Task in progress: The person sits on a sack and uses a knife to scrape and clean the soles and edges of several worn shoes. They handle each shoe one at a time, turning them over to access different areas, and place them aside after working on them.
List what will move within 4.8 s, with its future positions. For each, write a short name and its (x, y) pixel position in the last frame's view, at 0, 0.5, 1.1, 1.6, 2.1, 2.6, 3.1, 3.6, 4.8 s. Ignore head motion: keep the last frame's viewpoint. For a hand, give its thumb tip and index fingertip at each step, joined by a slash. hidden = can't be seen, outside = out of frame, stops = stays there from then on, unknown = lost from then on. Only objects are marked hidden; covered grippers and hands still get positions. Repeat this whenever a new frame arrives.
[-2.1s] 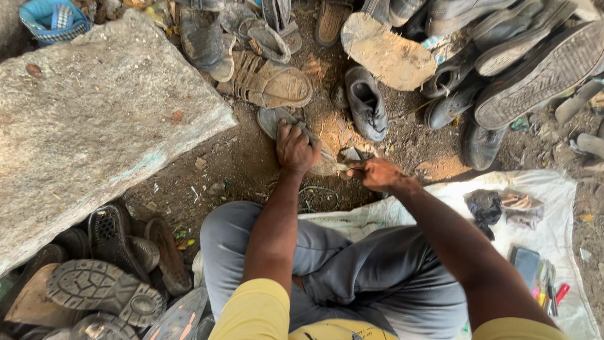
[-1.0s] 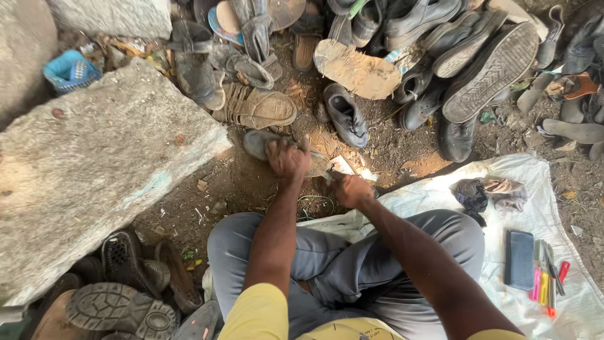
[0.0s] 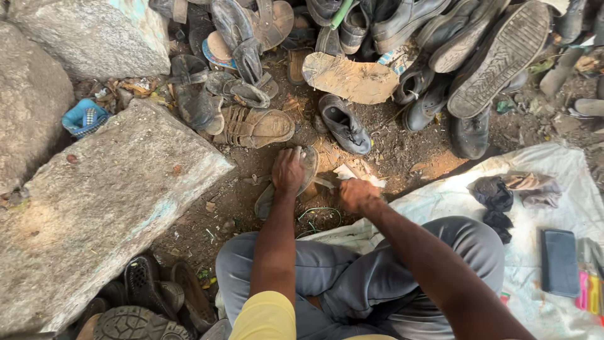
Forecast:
knife with blue handle: (328, 184) (313, 198) (314, 192) (317, 193) (319, 197) (315, 196) (313, 190) (314, 189) (313, 208)
worn grey shoe with brown sole: (288, 182) (289, 179) (298, 172) (301, 168) (301, 168) (301, 169) (296, 167) stops
left hand: (303, 155)/(297, 146) (298, 154)/(295, 141) (304, 156)/(292, 147) (317, 168)/(289, 141) (317, 167)/(289, 139) (301, 161)/(294, 166) (300, 175)/(297, 184) (299, 167)/(297, 177) (289, 160)/(295, 170)
right hand: (339, 187)/(347, 199) (315, 208)/(319, 199) (313, 197)/(316, 186) (318, 200)/(323, 196) (319, 200)/(323, 199) (314, 189)/(323, 210) (314, 199)/(315, 198) (311, 187)/(318, 206) (321, 225)/(321, 217)

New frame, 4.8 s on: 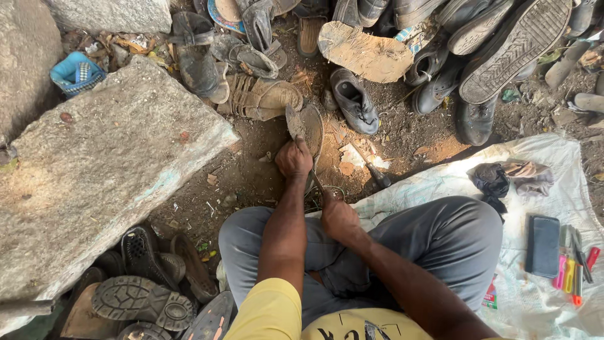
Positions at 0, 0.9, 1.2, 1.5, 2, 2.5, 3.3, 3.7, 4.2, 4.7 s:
knife with blue handle: (319, 186) (321, 199) (322, 202) (327, 202) (355, 184) (341, 167) (324, 169) (324, 171) (322, 169) (326, 178)
worn grey shoe with brown sole: (307, 140) (309, 138) (302, 142) (305, 139) (299, 142) (286, 131) (286, 135) (288, 134) stops
left hand: (297, 135)/(302, 147) (297, 130)/(298, 139) (314, 169)/(286, 156) (314, 160)/(300, 164) (315, 153)/(310, 160) (310, 138)/(297, 133) (308, 143)/(302, 157) (307, 136)/(303, 149) (310, 136)/(303, 146) (310, 133)/(304, 138)
right hand: (326, 203)/(326, 196) (325, 215)/(330, 204) (329, 210)/(332, 213) (335, 210)/(336, 210) (368, 200)/(355, 192) (348, 176)/(351, 178) (325, 167)/(324, 161) (329, 177)/(330, 177) (327, 182)/(330, 182) (326, 190)/(331, 187)

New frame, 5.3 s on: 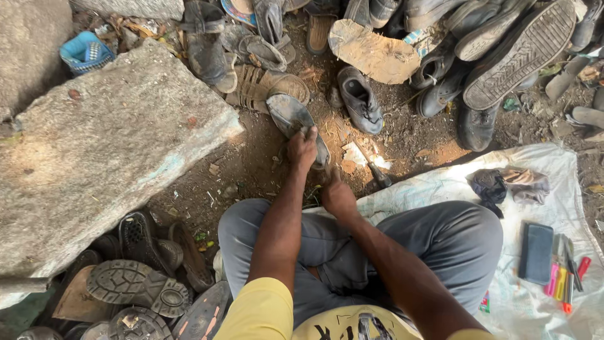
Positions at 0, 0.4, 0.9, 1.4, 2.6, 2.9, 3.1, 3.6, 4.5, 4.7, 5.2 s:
knife with blue handle: (330, 173) (329, 180) (329, 180) (335, 182) (320, 183) (323, 175) (332, 175) (347, 162) (341, 172) (337, 166) (340, 181)
worn grey shoe with brown sole: (298, 128) (301, 131) (301, 125) (299, 132) (296, 130) (297, 127) (290, 144) (299, 170) stops
left hand: (314, 126)/(313, 136) (317, 128)/(316, 146) (317, 159)/(323, 147) (330, 175)/(323, 153) (327, 143)/(318, 142) (329, 155)/(321, 148) (323, 157)/(320, 153) (335, 151)/(325, 148) (327, 150)/(319, 148) (326, 147)/(319, 146) (322, 148)/(314, 147)
right hand: (328, 188)/(336, 178) (325, 193)/(333, 187) (325, 190)/(334, 181) (330, 186)/(335, 177) (316, 186)/(322, 176) (320, 179)/(327, 173) (331, 183)/(337, 176) (348, 166)/(348, 162) (343, 178)/(344, 176) (338, 166)/(340, 173) (338, 184)/(341, 171)

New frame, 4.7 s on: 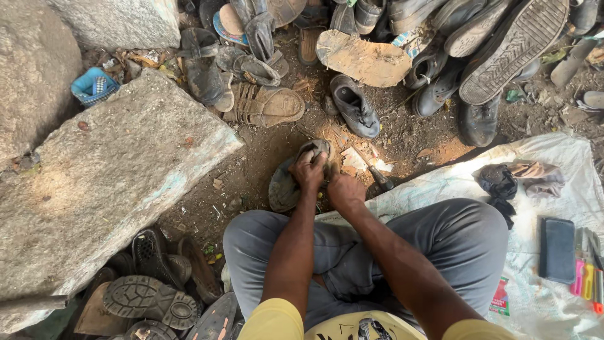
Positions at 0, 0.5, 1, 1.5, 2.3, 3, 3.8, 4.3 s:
knife with blue handle: (334, 171) (338, 185) (331, 179) (330, 174) (352, 149) (324, 171) (328, 184) (325, 183)
worn grey shoe with brown sole: (296, 176) (296, 177) (298, 174) (301, 170) (301, 162) (302, 160) stops
left hand: (323, 153)/(316, 152) (319, 154)/(312, 153) (312, 149)/(313, 150) (320, 171)/(310, 162) (316, 155)/(306, 159) (313, 160)/(305, 154) stops
right hand: (334, 171)/(337, 178) (335, 189)/(338, 175) (330, 193)/(331, 182) (333, 174)/(337, 178) (345, 163)/(354, 156) (325, 175)/(326, 169) (328, 193)/(331, 180) (325, 193)/(330, 182)

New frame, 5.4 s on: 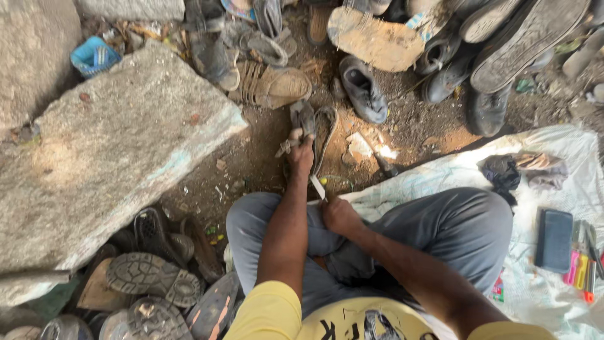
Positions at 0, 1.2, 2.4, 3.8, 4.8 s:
knife with blue handle: (319, 189) (314, 200) outside (422, 76) (412, 86)
worn grey shoe with brown sole: (316, 144) (319, 151) (318, 150) outside outside
left hand: (310, 135)/(304, 132) (293, 123)/(291, 122) (304, 172)/(298, 174) outside outside
right hand: (321, 203)/(326, 198) (317, 212)/(330, 206) outside (408, 88)/(418, 80) (398, 97)/(399, 90)

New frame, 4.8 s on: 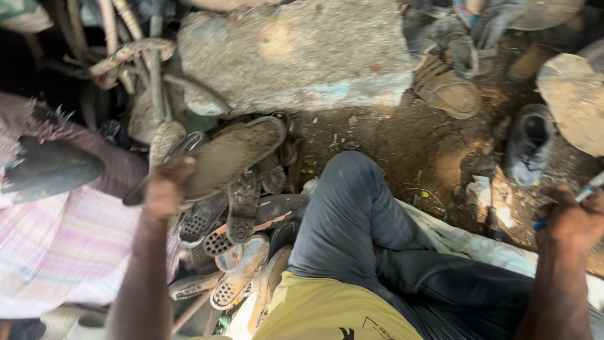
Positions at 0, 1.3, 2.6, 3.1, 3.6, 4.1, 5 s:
knife with blue handle: (583, 194) outside (491, 198) (468, 197) (465, 204) (467, 201) (453, 197)
worn grey shoe with brown sole: (215, 161) (264, 125) stops
black lace-up shoe: (529, 144) (529, 144) (467, 172) (467, 164) stops
left hand: (191, 166)/(194, 166) (510, 177)/(521, 159) (454, 185)/(455, 158) (465, 174)/(457, 151) stops
right hand: (559, 192)/(566, 188) (596, 197)/outside (495, 211)/(494, 212) (465, 210)/(462, 212) (462, 212)/(468, 215) (465, 211)/(462, 216) (452, 204)/(453, 206)

